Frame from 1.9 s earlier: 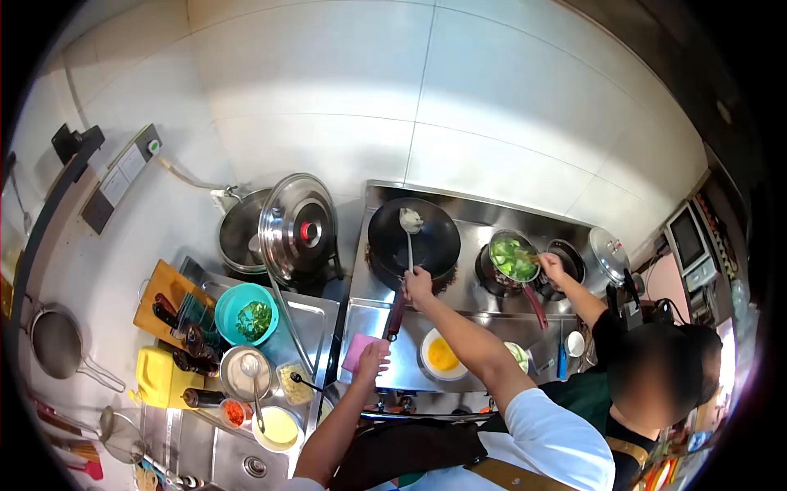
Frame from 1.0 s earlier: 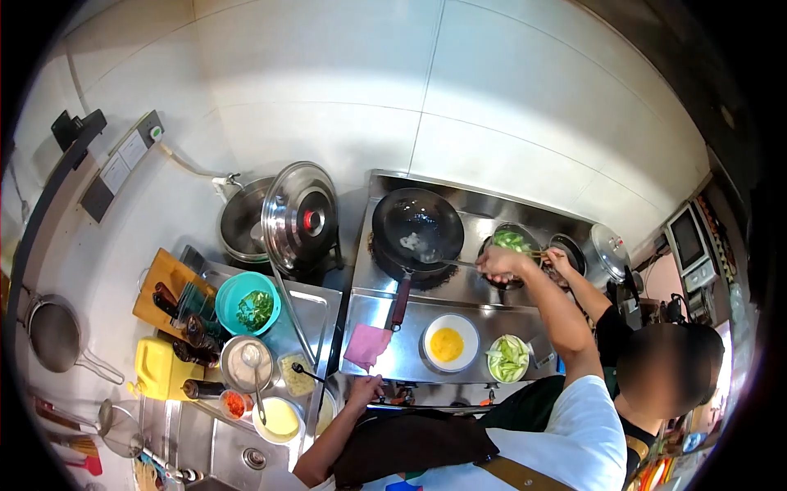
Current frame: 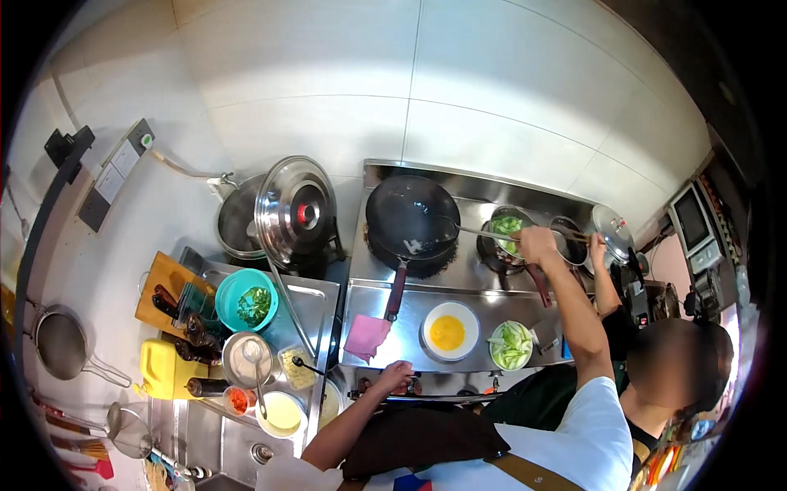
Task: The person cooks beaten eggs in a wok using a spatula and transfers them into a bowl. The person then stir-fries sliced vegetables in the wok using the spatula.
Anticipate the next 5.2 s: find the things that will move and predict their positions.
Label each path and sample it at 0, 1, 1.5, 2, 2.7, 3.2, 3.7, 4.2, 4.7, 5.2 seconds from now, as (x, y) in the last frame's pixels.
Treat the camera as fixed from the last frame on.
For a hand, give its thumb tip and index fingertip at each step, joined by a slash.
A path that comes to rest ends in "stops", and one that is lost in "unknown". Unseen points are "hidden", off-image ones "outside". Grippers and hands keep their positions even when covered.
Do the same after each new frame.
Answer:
metal spatula: (477, 232) (448, 251) (434, 261) (440, 243) (445, 244) (430, 254) (461, 249) (433, 245) (420, 230) (428, 264)
left hand: (412, 365)/(412, 366) (420, 355)/(415, 353) (381, 385)/(380, 380) (382, 387)/(381, 380) (381, 385)/(379, 379) (388, 382)/(387, 375) (387, 384)/(385, 376) (382, 388)/(381, 381) (384, 387)/(383, 380) (389, 386)/(387, 378)
right hand: (519, 246)/(514, 241) (474, 264)/(477, 264) (462, 273)/(464, 275) (461, 262)/(466, 261) (467, 265)/(470, 264) (461, 269)/(463, 269) (480, 254)/(482, 254) (458, 267)/(460, 266) (425, 260)/(424, 261) (439, 288)/(438, 292)

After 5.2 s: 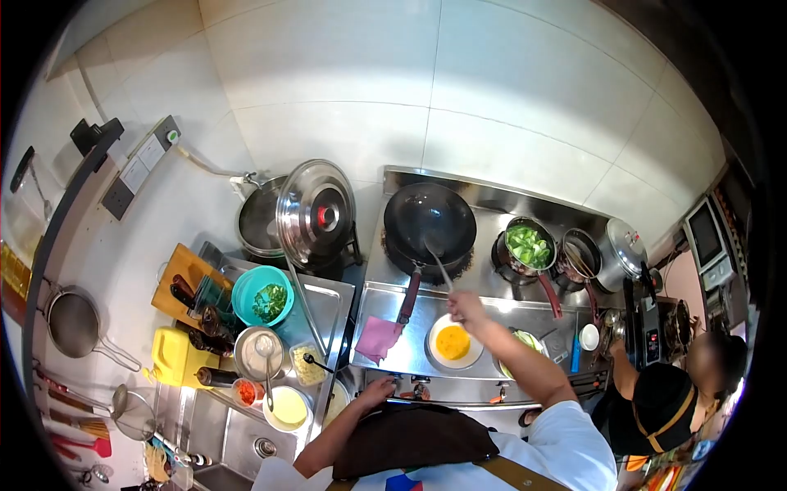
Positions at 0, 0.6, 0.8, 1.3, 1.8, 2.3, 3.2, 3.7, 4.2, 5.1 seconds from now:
metal spatula: (441, 269) (443, 250) (440, 242) (440, 250) (485, 256) (472, 261) (435, 247) (451, 262) (454, 265) (483, 266)
white egg bowl: (454, 342) (454, 342) (454, 342) (454, 342) (454, 342) (454, 340) (392, 362) (348, 322) (387, 241) (429, 218)
left hand: (396, 387)/(395, 380) (393, 392)/(393, 384) (391, 392)/(390, 385) (394, 391)/(393, 384) (409, 386)/(409, 379) (442, 359)/(444, 357) (380, 381)/(382, 379) (333, 344)/(338, 340) (368, 253)/(373, 256) (414, 211)/(411, 200)
right hand: (450, 293)/(450, 297) (463, 278)/(463, 280) (458, 272)/(459, 270) (475, 281)/(475, 274) (524, 279)/(525, 271) (500, 274)/(499, 276) (459, 277)/(460, 277) (469, 285)/(468, 288) (464, 293)/(463, 297) (488, 314)/(487, 305)

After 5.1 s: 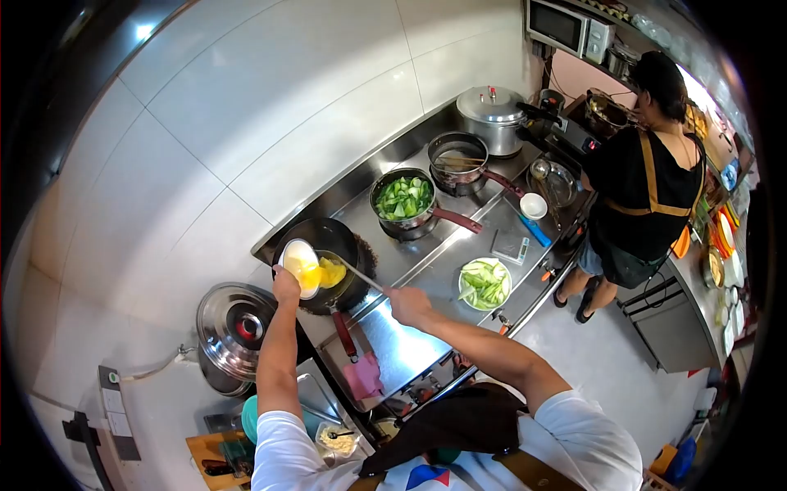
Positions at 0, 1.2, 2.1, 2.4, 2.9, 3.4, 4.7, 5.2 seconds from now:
metal spatula: (358, 273) (319, 248) (350, 265) (347, 281) (340, 257) (332, 276) (332, 266) (335, 275)
white egg bowl: (300, 268) (301, 247) (288, 273) (277, 315) (325, 396) (379, 378) (405, 350) (405, 350)
left hand: (285, 274)/(277, 268) (291, 261)/(283, 241) (276, 290)/(269, 283) (282, 338)/(281, 327) (339, 416)/(333, 410) (385, 398)/(380, 389) (338, 345)/(337, 352) (353, 337)/(352, 342)
right hand: (398, 304)/(393, 296) (346, 271)/(342, 265) (368, 280)/(368, 285) (382, 295)/(378, 291) (383, 272)/(376, 263) (370, 277)/(367, 269) (371, 273)/(369, 266) (374, 287)/(368, 277)

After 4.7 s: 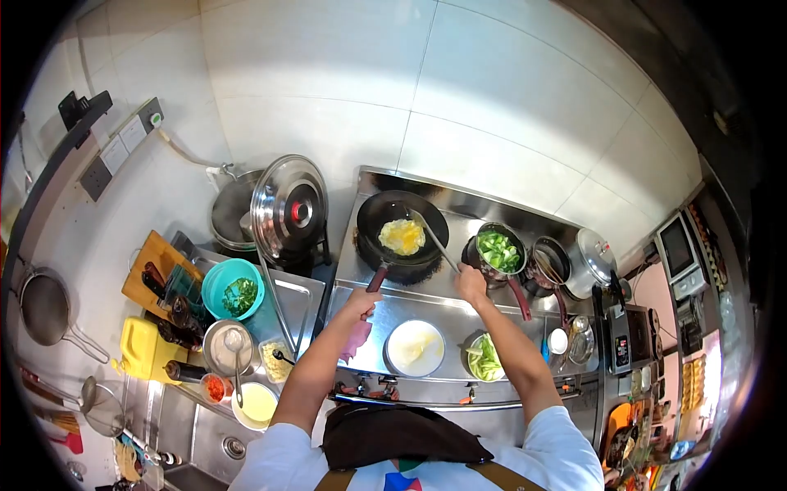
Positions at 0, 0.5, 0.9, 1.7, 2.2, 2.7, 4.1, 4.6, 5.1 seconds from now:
metal spatula: (437, 243) (432, 251) (440, 239) (429, 261) (428, 232) (429, 236) (433, 247) (426, 265) (415, 256)
right hand: (458, 275)/(459, 270) (450, 286)/(450, 275) (462, 282)/(464, 271) (467, 289)/(465, 279) (450, 269)/(452, 260) (451, 273)/(452, 263) (456, 282)/(458, 274) (460, 295)/(458, 285) (442, 290)/(443, 283)

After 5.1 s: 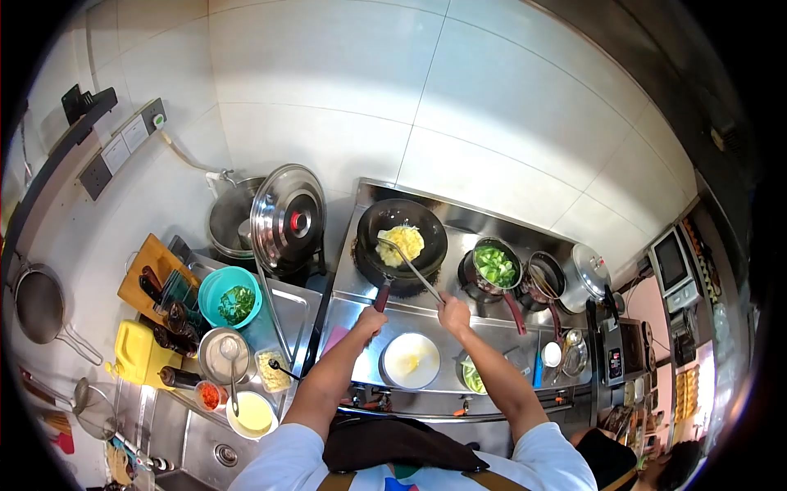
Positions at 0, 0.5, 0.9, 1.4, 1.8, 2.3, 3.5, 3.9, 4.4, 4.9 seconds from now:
metal spatula: (414, 270) (427, 275) (426, 276) (416, 262) (439, 256) (436, 261) (426, 255) (437, 268) (436, 252) (443, 263)
right hand: (440, 304)/(441, 297) (449, 315)/(452, 305) (450, 315)/(451, 306) (432, 294)/(434, 286) (455, 285)/(454, 286) (467, 276)/(469, 280) (451, 284)/(453, 281) (463, 276)/(464, 280) (461, 288)/(460, 290) (475, 300)/(477, 293)

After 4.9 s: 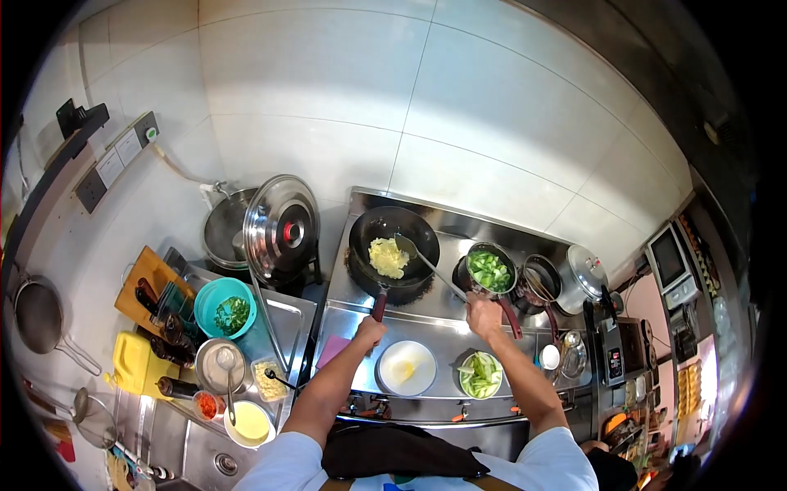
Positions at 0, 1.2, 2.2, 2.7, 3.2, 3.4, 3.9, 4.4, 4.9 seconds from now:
metal spatula: (434, 270) (407, 241) (421, 264) (424, 259) (430, 271) (424, 275) (444, 265) (405, 243) (429, 270)
left hand: (385, 327)/(380, 331) (384, 327)/(380, 331) (384, 327)/(380, 330) (385, 328)/(380, 330) (384, 327)/(380, 330) (384, 328)/(381, 330) (385, 328)/(380, 330) (375, 318)/(377, 327) (365, 414)/(366, 410)
right hand: (468, 306)/(470, 300) (421, 248)/(424, 246) (465, 270)/(456, 266) (450, 276)/(450, 274) (468, 286)/(464, 281) (451, 290)/(450, 286) (468, 270)/(470, 275) (424, 259)/(424, 259) (466, 276)/(461, 274)

